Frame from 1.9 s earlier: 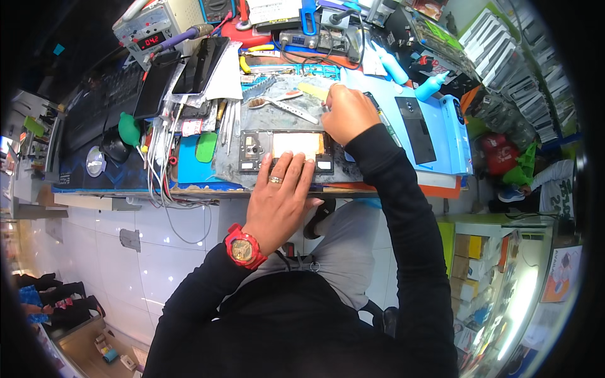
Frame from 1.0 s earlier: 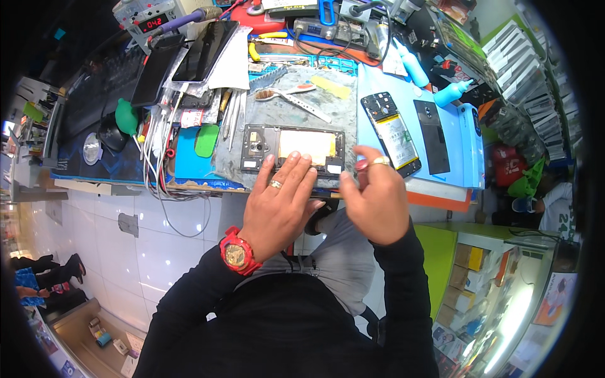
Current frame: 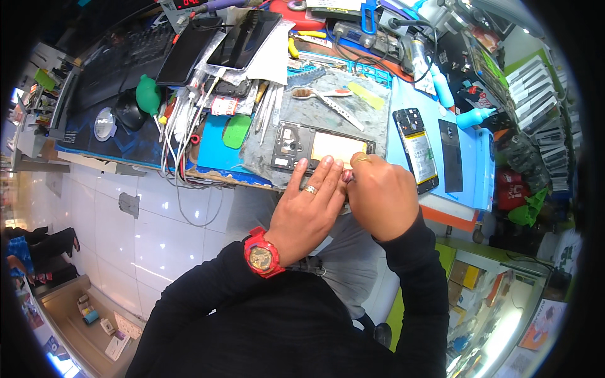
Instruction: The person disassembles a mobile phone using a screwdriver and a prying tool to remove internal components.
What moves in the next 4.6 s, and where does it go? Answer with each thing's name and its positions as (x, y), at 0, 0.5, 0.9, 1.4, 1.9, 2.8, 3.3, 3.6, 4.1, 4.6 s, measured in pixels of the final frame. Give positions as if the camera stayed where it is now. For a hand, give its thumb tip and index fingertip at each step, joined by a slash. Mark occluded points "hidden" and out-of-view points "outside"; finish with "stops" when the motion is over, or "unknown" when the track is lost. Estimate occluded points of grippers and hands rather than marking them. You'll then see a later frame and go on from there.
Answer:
silver screwdriver with red cap: (347, 177) (389, 174) (390, 177) (428, 164) (407, 163) (421, 159) (419, 147) (417, 150) stops
left hand: (334, 202)/(340, 179) (339, 208)/(340, 177) (331, 202)/(335, 171) (350, 205)/(362, 175) (349, 200)/(357, 174) (361, 195)/(365, 169) (369, 190)/(368, 171) (363, 195)/(367, 168) (360, 195)/(367, 169) (368, 177)/(366, 148)
right hand: (358, 183)/(361, 180) (377, 175)/(376, 169) (378, 176)/(378, 169) (425, 165)/(429, 141) (405, 160)/(416, 147) (412, 154)/(427, 140) (413, 146)/(428, 121) (404, 149)/(419, 127) (408, 154)/(428, 131) (404, 153)/(427, 127)

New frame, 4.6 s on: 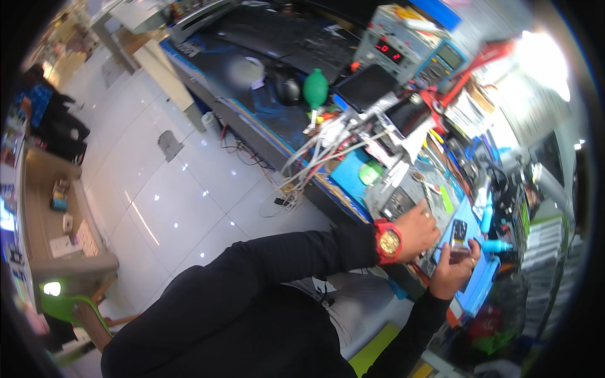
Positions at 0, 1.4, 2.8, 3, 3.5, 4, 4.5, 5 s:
silver tweezers: (428, 195) hidden (438, 187) (433, 180) stops
left hand: (416, 251)/(426, 232) (432, 228)/(431, 223) (432, 183)/(439, 176) (411, 245)/(420, 238) (393, 267)/(411, 244) (399, 265)/(417, 233) (400, 265)/(415, 232) (399, 257)/(418, 231)
right hand: (448, 247)/(470, 237) (459, 245)/(481, 241) (440, 249)/(463, 240) (439, 249)/(461, 238) (438, 245)/(457, 236) (437, 243)/(453, 235) (439, 244)/(458, 231) (441, 239)/(460, 229)

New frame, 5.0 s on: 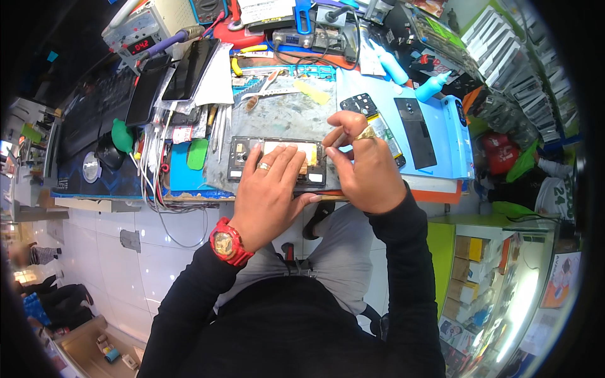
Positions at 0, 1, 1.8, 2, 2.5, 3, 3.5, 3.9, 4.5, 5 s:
silver screwdriver with red cap: (339, 141) (346, 141) (355, 139) (365, 134) (356, 131) (350, 131) (340, 123) (344, 123) stops
left hand: (310, 196)/(301, 156) (306, 188)/(296, 170) (316, 164)/(316, 154) (317, 160)/(316, 156) (305, 115)/(305, 113) (298, 171)/(303, 164) (296, 174)/(303, 167) (298, 174)/(303, 168) (301, 172)/(305, 165) (305, 174)/(308, 167)
right hand: (328, 145)/(338, 115) (330, 143)/(348, 112) (341, 146)/(358, 111) (349, 141)/(371, 105) (344, 136)/(365, 104) (339, 137)/(355, 111) (332, 128)/(338, 105) (334, 130)/(341, 101) (335, 134)/(338, 108) (335, 133)/(348, 102)

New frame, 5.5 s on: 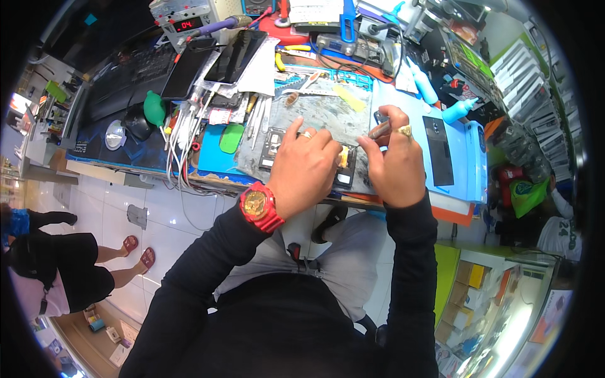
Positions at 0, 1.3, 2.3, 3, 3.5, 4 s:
silver screwdriver with red cap: (375, 134) (400, 131) (376, 139) (372, 129) stops
left hand: (332, 159)/(336, 154) (346, 131)/(345, 127) (324, 172)/(332, 165) (318, 169)/(324, 165) (302, 172)/(323, 167) (308, 169)/(322, 166)
right hand: (367, 137)/(380, 112) (385, 133)/(409, 110) (368, 138)/(383, 120) (361, 134)/(368, 109) (363, 136)/(380, 110) (360, 134)/(376, 106)

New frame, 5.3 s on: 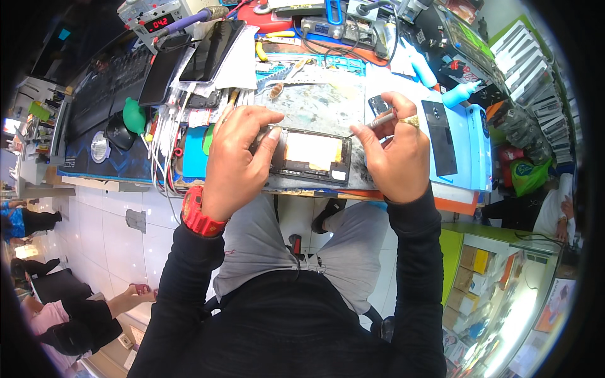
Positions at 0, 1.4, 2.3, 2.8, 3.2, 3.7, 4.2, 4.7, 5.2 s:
opened black phone with copper-colored patch: (302, 154) (307, 157) (303, 231) (298, 259) (297, 263) (294, 265) (297, 269) (299, 270) (298, 236)
silver screwdriver with red cap: (374, 123) (383, 200) (362, 216) (356, 238) (365, 232) (369, 224) (371, 217) (368, 222) (376, 217)
left hand: (275, 134)/(278, 119) (311, 180)/(319, 130) (317, 221)/(321, 204) (307, 247)/(311, 230) (308, 249)/(316, 231) (307, 245)/(319, 231) (311, 251)/(320, 236) (313, 255)/(319, 237) (329, 230)/(312, 211)
right hand: (364, 130)/(378, 98) (375, 198)/(386, 175) (336, 225)/(342, 191) (332, 237)/(334, 220) (338, 233)/(333, 221) (341, 225)/(335, 216) (347, 227)/(339, 221) (347, 237)/(339, 228) (347, 226)/(341, 211)

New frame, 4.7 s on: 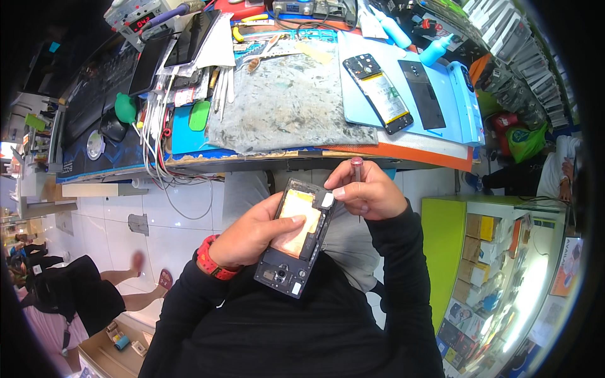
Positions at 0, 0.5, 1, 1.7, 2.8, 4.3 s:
opened black phone with copper-colored patch: (294, 238) (288, 201) (278, 114) (283, 112) stops
silver screwdriver with red cap: (357, 177) (364, 169) (403, 141) (375, 113) (350, 102) (350, 90)
left hand: (303, 215)/(310, 200) (316, 186)/(298, 172) (308, 112)/(303, 73) (304, 120)/(302, 111) stops
right hand: (337, 194)/(329, 186) (335, 180)/(327, 167) (396, 141)/(401, 119) (388, 105)/(395, 102) (352, 88)/(362, 83) (335, 95)/(347, 75)

